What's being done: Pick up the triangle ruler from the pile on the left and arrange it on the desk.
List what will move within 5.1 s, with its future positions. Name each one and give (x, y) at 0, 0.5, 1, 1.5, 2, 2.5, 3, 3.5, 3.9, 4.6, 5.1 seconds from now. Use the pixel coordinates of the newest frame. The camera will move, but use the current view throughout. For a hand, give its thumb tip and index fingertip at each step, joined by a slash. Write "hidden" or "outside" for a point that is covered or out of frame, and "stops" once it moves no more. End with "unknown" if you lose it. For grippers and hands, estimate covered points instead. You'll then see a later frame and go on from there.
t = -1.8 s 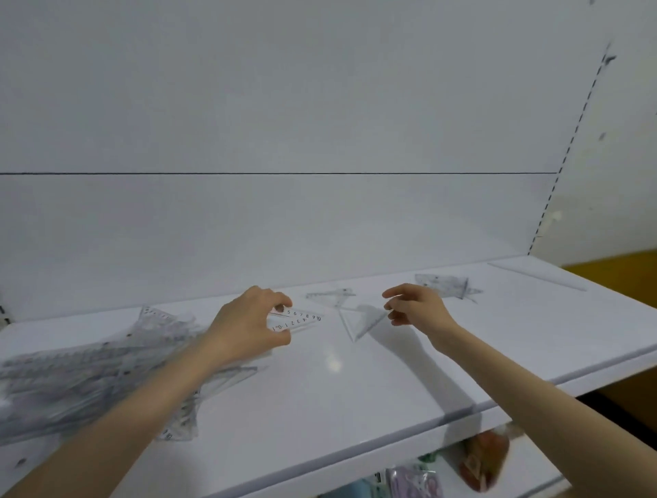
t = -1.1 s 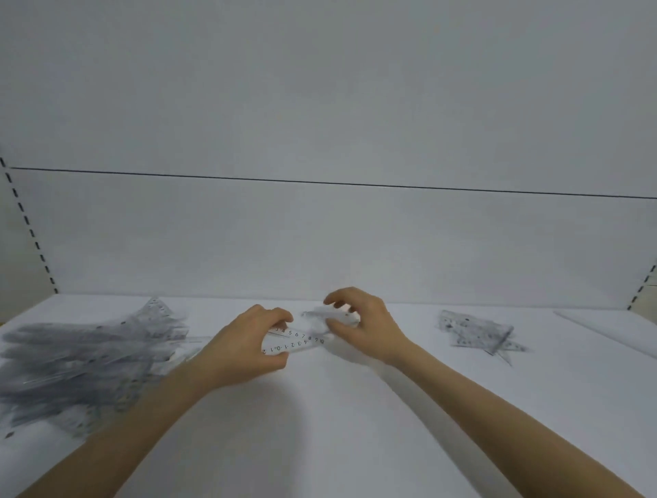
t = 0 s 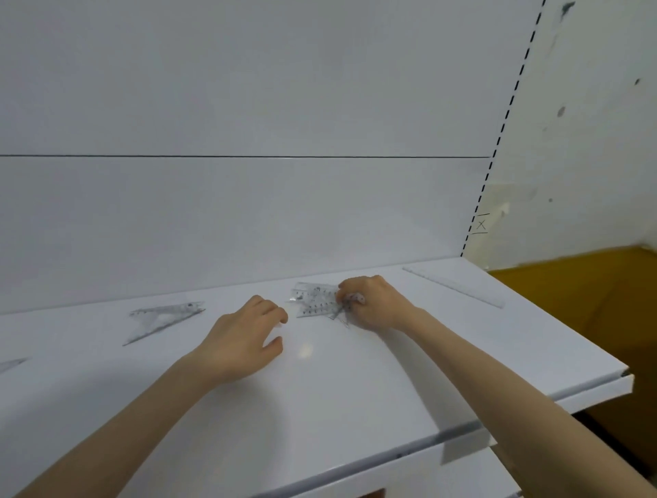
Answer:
clear triangle ruler with faint markings: hidden hidden hidden hidden outside outside outside outside (109, 384) (321, 302) hidden
clear straight ruler with black numbers: hidden hidden hidden hidden hidden outside outside outside outside (211, 328) (333, 337)
left hand: (284, 329)/(291, 312) (158, 325)/(168, 308) outside outside outside outside outside outside outside/(51, 336) (255, 324)/(271, 301) (342, 338)/(352, 318)
right hand: (358, 307)/(342, 308) (263, 296)/(245, 284) outside outside outside outside outside outside (156, 389)/(146, 374) (345, 305)/(337, 296) (349, 348)/(340, 322)

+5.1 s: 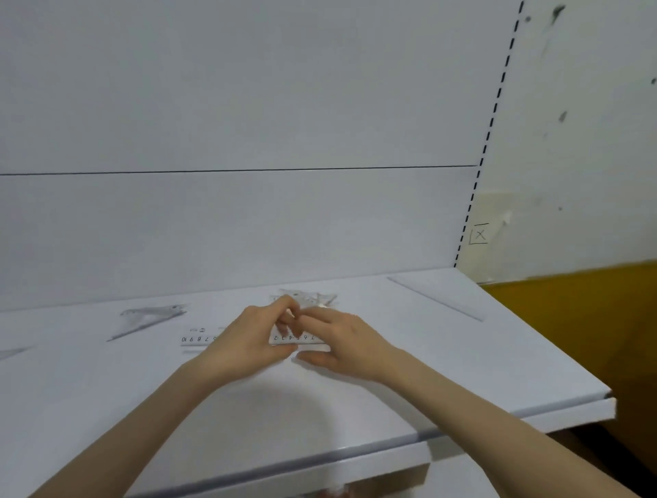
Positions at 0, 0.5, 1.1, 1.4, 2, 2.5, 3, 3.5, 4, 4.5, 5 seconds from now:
clear straight ruler with black numbers: (257, 337) (444, 296) (419, 303) stops
small clear triangle ruler: hidden hidden hidden hidden hidden hidden outside outside outside (90, 331) (123, 321)
clear triangle ruler with faint markings: hidden hidden hidden hidden hidden hidden hidden outside outside outside (19, 338)
left hand: (295, 342)/(303, 323) (357, 324)/(366, 295) (292, 334)/(297, 336) (151, 346)/(166, 331) outside outside outside outside outside outside outside
right hand: (301, 352)/(294, 327) (470, 316)/(472, 307) (425, 298)/(420, 297) (277, 299)/(267, 290) outside outside outside outside outside (112, 321)/(103, 325) (129, 338)/(141, 331)

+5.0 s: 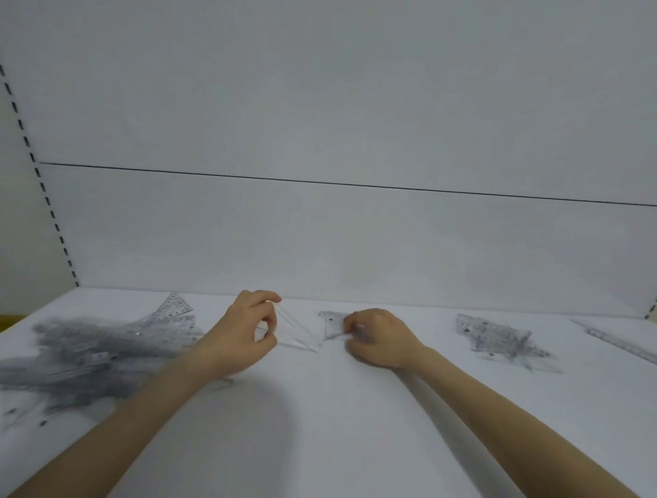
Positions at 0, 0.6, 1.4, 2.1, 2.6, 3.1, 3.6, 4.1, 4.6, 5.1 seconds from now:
clear triangle ruler with faint markings: (287, 329) (443, 339) hidden hidden hidden hidden hidden hidden hidden hidden
clear straight ruler: hidden hidden hidden hidden (41, 342) (111, 307) (141, 291) (244, 298) (596, 349) outside
clear straight ruler with black numbers: hidden hidden hidden hidden hidden (102, 327) (125, 315) (195, 308) (460, 328) (599, 351)
left hand: (274, 336)/(272, 336) (427, 349)/(427, 334) (363, 337)/(367, 325) outside outside/(6, 355) (104, 338)/(125, 326) (111, 304)/(115, 310) (197, 318)/(210, 291) (465, 332)/(468, 311) (574, 346)/(580, 347)
right hand: (352, 343)/(351, 337) (473, 347)/(465, 328) (498, 331)/(486, 313) (138, 338)/(153, 317) (136, 340)/(145, 329) (205, 309)/(208, 307) (234, 301)/(237, 298) (320, 319)/(304, 306) (597, 362)/(565, 335) outside

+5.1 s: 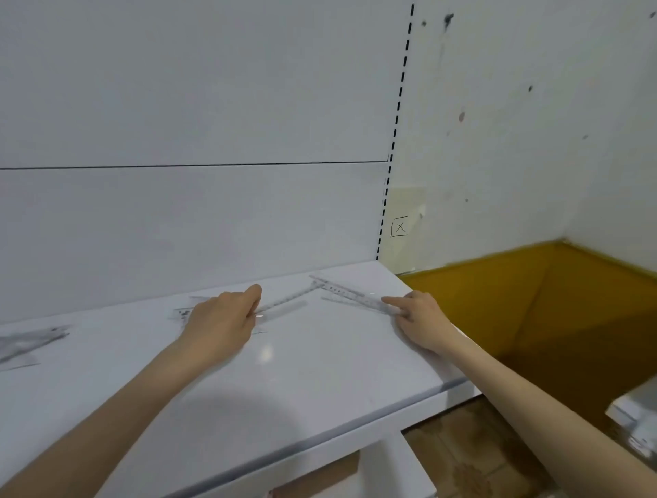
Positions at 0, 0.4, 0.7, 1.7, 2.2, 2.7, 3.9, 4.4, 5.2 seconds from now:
clear straight ruler with black numbers: (270, 306) (286, 329) (313, 329) (320, 287) hidden hidden hidden hidden hidden
left hand: (247, 307)/(247, 308) (281, 340)/(280, 328) (304, 340)/(303, 326) (164, 345)/(163, 343) outside unknown
right hand: (401, 311)/(384, 295) (366, 312)/(361, 281) (338, 338)/(326, 320) (333, 307)/(330, 294) outside outside outside outside outside

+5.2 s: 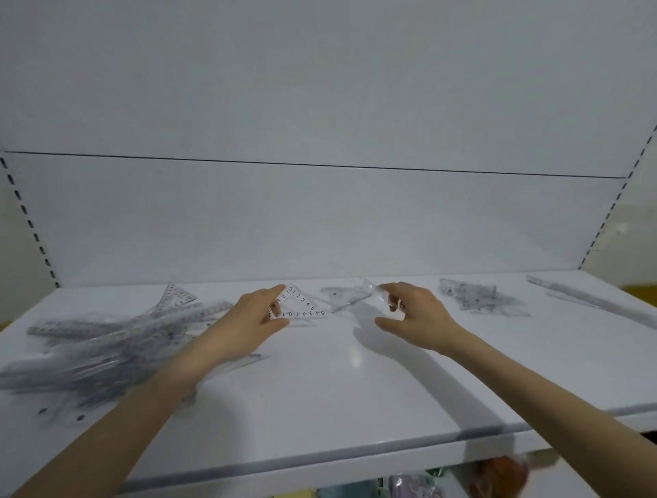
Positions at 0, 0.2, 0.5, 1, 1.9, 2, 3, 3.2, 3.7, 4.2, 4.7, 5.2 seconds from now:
clear straight ruler with faint markings: (381, 294) (348, 294) (397, 306) (457, 322) (586, 298) (586, 299) hidden hidden hidden hidden hidden hidden
clear triangle ruler with black numbers: (295, 306) (312, 309) (328, 287) (352, 293) hidden hidden hidden hidden hidden hidden hidden hidden
clear straight ruler with faint markings: hidden hidden hidden hidden hidden hidden hidden hidden (117, 336) (131, 324) (195, 313) (213, 320)
clear straight ruler with black numbers: hidden hidden hidden hidden hidden hidden hidden hidden hidden hidden (128, 343) (167, 340)
left hand: (288, 315)/(289, 283) (304, 315)/(310, 288) (319, 293)/(323, 273) (349, 295)/(349, 291) (545, 306)/(531, 305) (543, 307)/(531, 308) (241, 381)/(236, 369) (105, 408)/(107, 394) outside (68, 337)/(91, 328) (148, 338)/(151, 331) (161, 342)/(164, 337)
right hand: (378, 313)/(378, 294) (365, 306)/(362, 292) (410, 313)/(403, 288) (483, 342)/(469, 319) (612, 304)/(606, 302) (612, 302)/(605, 305) (339, 337)/(313, 312) (255, 351)/(229, 329) (189, 321)/(188, 321) (204, 312)/(212, 318) (263, 293)/(266, 299) (280, 301)/(282, 305)

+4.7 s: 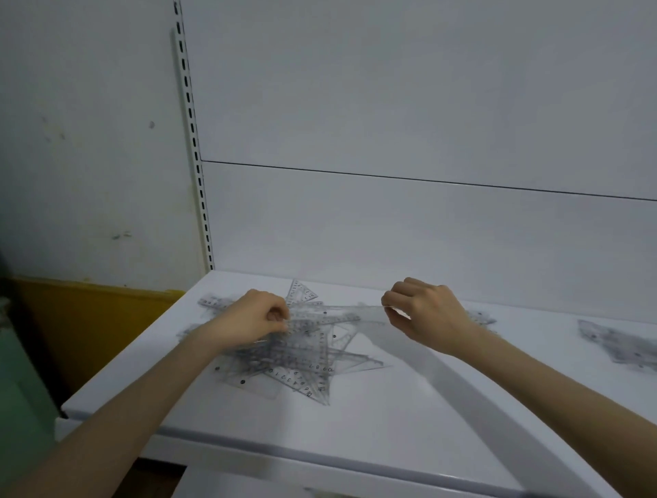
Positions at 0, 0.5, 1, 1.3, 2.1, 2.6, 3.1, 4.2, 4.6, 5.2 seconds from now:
clear straight ruler with faint markings: (339, 312) (358, 322) (391, 321) (420, 320) outside outside outside hidden hidden hidden
clear straight ruler with black numbers: (272, 327) (301, 330) (317, 289) (350, 295) (610, 334) outside outside outside hidden hidden
left hand: (288, 326)/(289, 320) (296, 331)/(298, 327) (310, 289)/(317, 284) (343, 309)/(349, 288) (605, 347)/(620, 327) outside outside outside/(651, 371) (518, 394)/(491, 376) (153, 379)/(156, 373)
right hand: (392, 304)/(395, 310) (414, 315)/(414, 319) (432, 325)/(432, 313) (449, 335)/(448, 309) outside outside outside outside (642, 361)/(593, 334) (299, 332)/(294, 311)

